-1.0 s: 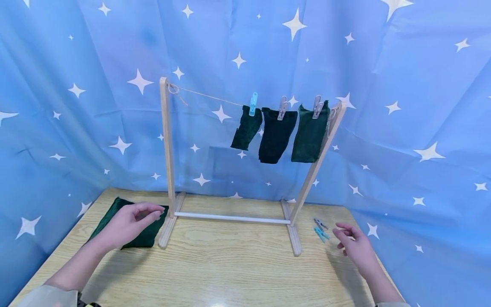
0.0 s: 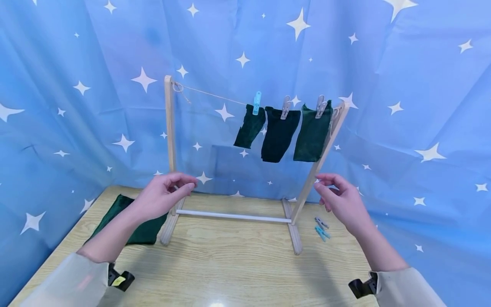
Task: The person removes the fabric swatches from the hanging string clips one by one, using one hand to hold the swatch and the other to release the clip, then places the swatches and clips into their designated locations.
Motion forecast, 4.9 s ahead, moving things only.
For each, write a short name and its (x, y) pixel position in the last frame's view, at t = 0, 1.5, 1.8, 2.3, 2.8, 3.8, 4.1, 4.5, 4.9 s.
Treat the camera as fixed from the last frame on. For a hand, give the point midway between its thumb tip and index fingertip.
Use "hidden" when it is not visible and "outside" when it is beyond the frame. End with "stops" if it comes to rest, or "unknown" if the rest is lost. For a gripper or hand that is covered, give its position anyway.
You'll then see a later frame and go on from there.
narrow green fabric swatch: (250, 128) (254, 128) (252, 131) (250, 134) (250, 134) (250, 133) (249, 134) (240, 150) (227, 170)
blue clothespin: (257, 103) (257, 103) (257, 103) (255, 108) (255, 112) (264, 104) (274, 103) (287, 122) (299, 158)
left hand: (202, 186) (257, 117) (255, 122) (255, 125) (254, 126) (255, 120) (253, 122) (245, 134) (231, 154)
right hand: (322, 181) (279, 120) (272, 112) (261, 99) (260, 100) (273, 99) (286, 98) (300, 119) (311, 157)

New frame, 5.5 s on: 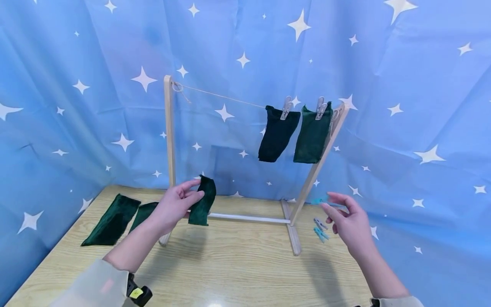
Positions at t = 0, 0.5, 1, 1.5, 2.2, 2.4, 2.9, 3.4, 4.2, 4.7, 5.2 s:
narrow green fabric swatch: (203, 201) (190, 223) (185, 234) (188, 234) (186, 243) (186, 245) (186, 244) (186, 245) (188, 242) stops
blue clothespin: (320, 200) (336, 222) (341, 238) (338, 234) stops
left hand: (208, 186) (194, 209) (193, 221) (194, 222) (193, 232) (190, 234) (188, 233) (192, 240) (190, 245) stops
right hand: (330, 198) (347, 221) (354, 240) (348, 240) stops

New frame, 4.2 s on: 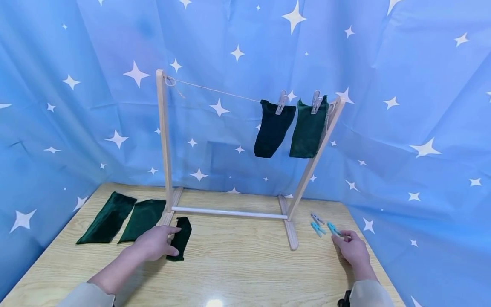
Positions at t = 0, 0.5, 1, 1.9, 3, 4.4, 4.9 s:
left hand: (186, 242) (185, 242) (186, 240) (188, 236) (210, 211) (272, 122) (278, 118)
right hand: (344, 235) (344, 235) (344, 234) (346, 234) (348, 194) (294, 97) (289, 90)

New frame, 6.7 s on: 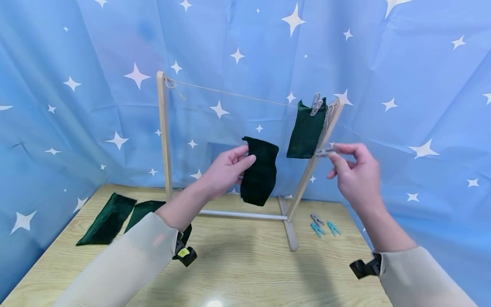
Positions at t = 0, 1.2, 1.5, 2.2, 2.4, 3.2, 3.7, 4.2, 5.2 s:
blackish-green fabric swatch: (259, 171) (232, 219) (227, 225) (223, 239) (224, 240) (210, 245) (211, 243) (212, 241) (213, 238)
translucent gray clothespin: (326, 152) (353, 232) (351, 234) (345, 231) stops
left hand: (258, 151) (231, 200) (228, 207) (228, 218) (226, 222) (210, 225) (215, 268) (213, 259) (215, 257)
right hand: (339, 149) (364, 231) (363, 234) (356, 235) stops

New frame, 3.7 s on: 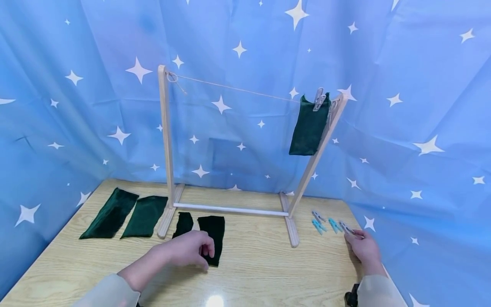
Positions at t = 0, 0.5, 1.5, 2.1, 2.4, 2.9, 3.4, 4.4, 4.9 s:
blackish-green fabric swatch: (213, 239) (214, 235) (215, 231) (211, 242) (210, 243) (201, 251) stops
left hand: (216, 264) (214, 255) (216, 253) (212, 260) (214, 262) (213, 256) (213, 255) (232, 226) (251, 204)
right hand: (357, 233) (357, 233) (357, 233) (357, 233) (357, 233) (357, 233) (358, 233) (366, 215) (358, 165)

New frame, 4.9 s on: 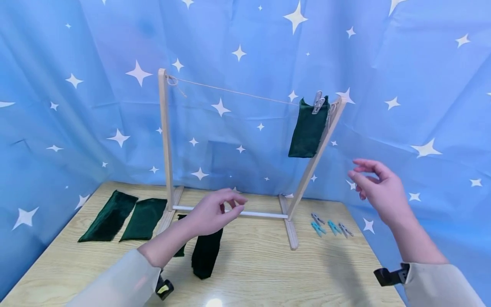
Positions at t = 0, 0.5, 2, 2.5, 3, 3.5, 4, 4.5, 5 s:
wide green fabric swatch: (308, 129) (308, 129) (307, 132) (310, 132) (309, 140) (297, 161) (278, 186) (267, 205) (257, 231)
translucent gray clothespin: (318, 102) (318, 102) (319, 105) (322, 103) (331, 98) (340, 122) (342, 181) (342, 227) (340, 244)
left hand: (251, 207) (276, 164) (311, 125) (313, 124) (311, 124) (299, 142) (281, 167) (270, 187) (263, 213)
right hand: (357, 167) (349, 119) (323, 94) (330, 94) (342, 90) (352, 119) (351, 179) (353, 226) (351, 247)

